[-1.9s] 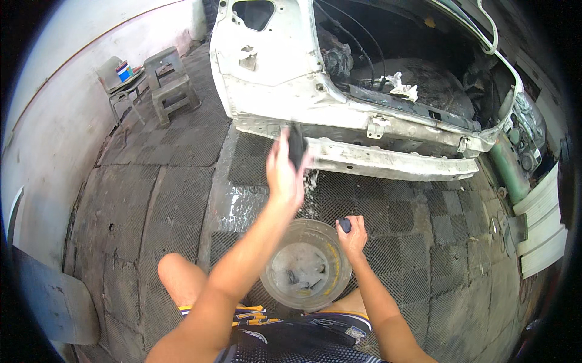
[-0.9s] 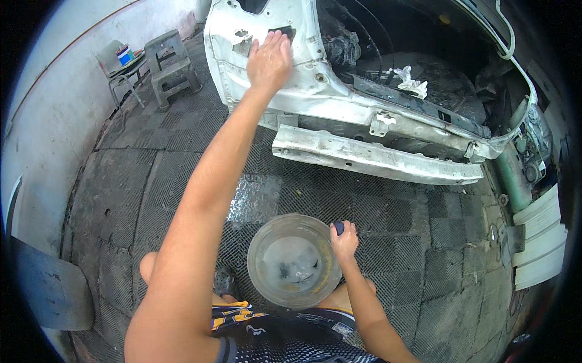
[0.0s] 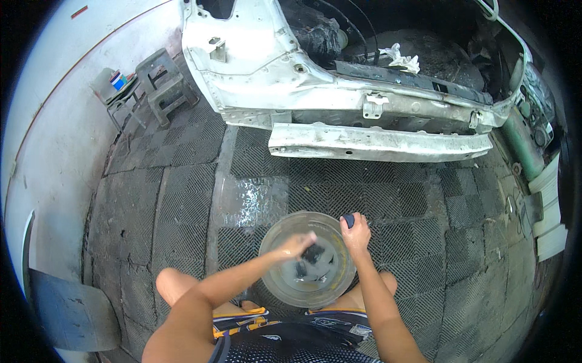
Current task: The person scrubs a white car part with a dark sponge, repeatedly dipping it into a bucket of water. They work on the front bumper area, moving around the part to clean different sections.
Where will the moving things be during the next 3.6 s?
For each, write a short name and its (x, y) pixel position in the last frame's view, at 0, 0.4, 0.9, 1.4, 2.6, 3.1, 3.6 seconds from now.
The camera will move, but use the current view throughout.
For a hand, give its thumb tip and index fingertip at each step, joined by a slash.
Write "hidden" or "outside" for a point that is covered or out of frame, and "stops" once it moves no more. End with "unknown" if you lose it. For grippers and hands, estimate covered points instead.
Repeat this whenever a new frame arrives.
black sanding sponge: (312, 252) (304, 260) (315, 222) (261, 27) (273, 50) (273, 50) (268, 48)
left hand: (311, 237)/(308, 245) (314, 268)/(313, 263) (316, 227)/(315, 220) (281, 26)/(262, 21) (283, 38)/(265, 36) stops

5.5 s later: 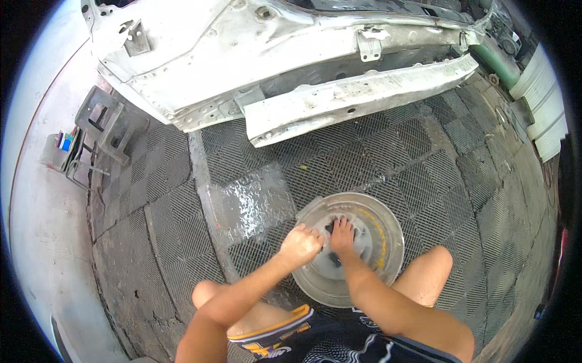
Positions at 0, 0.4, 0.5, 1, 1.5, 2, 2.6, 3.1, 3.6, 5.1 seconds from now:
black sanding sponge: (317, 233) (325, 222) (334, 228) (236, 51) (226, 39) (295, 35) (267, 36) (303, 34) (318, 41) (318, 226)
dark blue cloth: (336, 227) (344, 227) (352, 212) (221, 17) (217, 20) (361, 169) (360, 179) (354, 177) (357, 178) (344, 231)
left hand: (320, 245)/(317, 241) (322, 227)/(323, 222) (329, 205)/(337, 203) (240, 65)/(247, 36) (251, 71)/(260, 37) (305, 66)/(319, 36) (281, 63)/(292, 32) (316, 61)/(321, 33) (317, 58)/(332, 34) (320, 229)/(320, 216)
right hand: (329, 234)/(335, 218) (334, 214)/(329, 215) (333, 197)/(331, 194) (215, 15)/(211, 3) (214, 13)/(211, 4) (352, 170)/(359, 164) (352, 177)/(361, 174) (350, 176)/(360, 175) (352, 177)/(362, 175) (335, 222)/(333, 214)

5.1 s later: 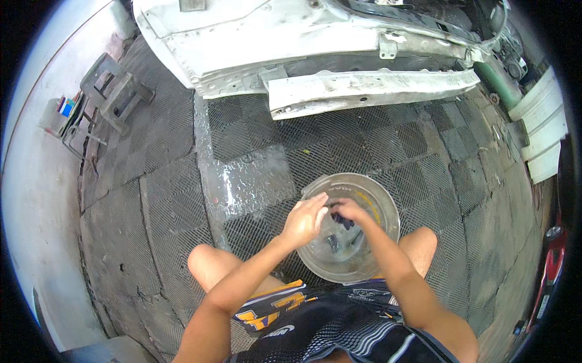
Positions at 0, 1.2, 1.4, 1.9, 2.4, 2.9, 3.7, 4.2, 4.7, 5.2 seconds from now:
black sanding sponge: (325, 205) (322, 47) (323, 52) (304, 57) (350, 56) (343, 53) (348, 54) (351, 51) (340, 43) (283, 49)
dark blue cloth: (343, 219) (372, 167) (367, 165) (364, 167) (363, 166) (364, 165) (365, 163) stops
left hand: (327, 208)/(327, 196) (309, 66)/(333, 46) (320, 69)/(338, 47) (297, 71)/(327, 50) (321, 60)/(362, 56) (313, 56)/(357, 53) (335, 63)/(362, 49) (338, 63)/(368, 49) (312, 57)/(352, 40) (274, 64)/(308, 39)
right hand: (335, 209)/(334, 201) (364, 166)/(372, 167) (360, 165)/(368, 167) stops

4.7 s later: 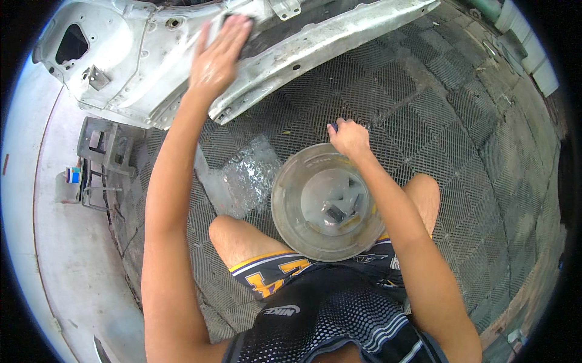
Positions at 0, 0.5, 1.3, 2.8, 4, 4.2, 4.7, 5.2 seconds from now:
black sanding sponge: (237, 32) (185, 72) (326, 203) (145, 80) (253, 88) (256, 41) (215, 37) (129, 124)
dark blue cloth: (336, 127) (331, 126) (336, 127) (332, 129) (324, 129) stops
left hand: (220, 58)/(244, 23) (188, 86)/(197, 52) (327, 200)/(334, 195) (160, 67)/(152, 70) (264, 83)/(270, 77) (242, 51)/(255, 37) (185, 62)/(214, 42) (130, 145)/(136, 125)
right hand: (330, 127)/(340, 128) (327, 126)/(339, 126) (327, 125)/(338, 127) (327, 126)/(337, 128) (321, 127)/(329, 130) (319, 126)/(325, 130) (325, 132)/(325, 133) (326, 129)/(330, 133)

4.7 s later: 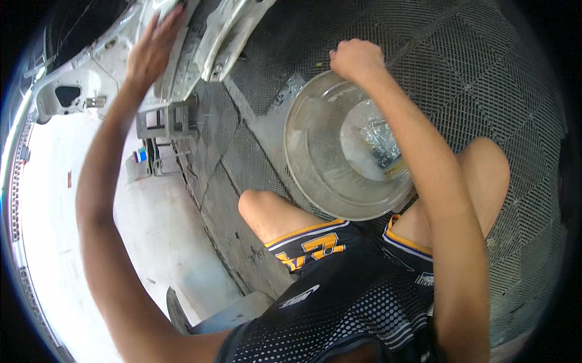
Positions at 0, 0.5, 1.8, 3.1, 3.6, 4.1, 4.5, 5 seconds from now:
black sanding sponge: (177, 14) (152, 110) (267, 104) (254, 118) (146, 84) (156, 77) (158, 94) (141, 86)
dark blue cloth: (336, 50) (342, 52) (364, 128) (365, 121) (124, 86) (123, 89) (121, 98) (107, 96)
left hand: (163, 47)/(179, 18) (158, 125)/(159, 108) (251, 108)/(264, 102) (245, 123)/(245, 110) (142, 73)/(145, 84) (149, 76)/(153, 82) (153, 87)/(157, 94) (142, 76)/(137, 83)
right hand: (339, 58)/(344, 58) (340, 55)/(353, 57) (344, 116)/(352, 122) (346, 118)/(355, 110) (127, 83)/(119, 87) (127, 91)/(120, 94) (124, 98)/(117, 105) (112, 99)/(102, 108)

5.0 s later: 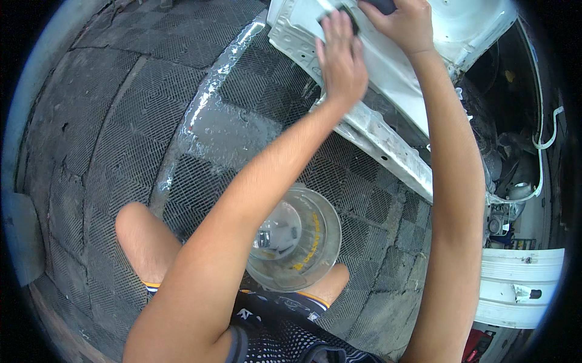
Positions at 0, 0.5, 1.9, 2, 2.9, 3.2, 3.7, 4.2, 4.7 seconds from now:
black sanding sponge: (338, 23) (310, 13) outside outside (271, 9) (280, 14) outside outside outside
dark blue cloth: (382, 5) (377, 1) (373, 11) (373, 9) (371, 8) (373, 7) (362, 7) stops
left hand: (360, 42)/(342, 14) (319, 19)/(308, 10) outside outside (294, 1)/outside (285, 2)/(276, 13) outside outside outside
right hand: (366, 1)/outside (371, 3)/outside (362, 7)/outside (367, 9)/outside (364, 9)/outside (366, 7)/outside (359, 13)/outside stops

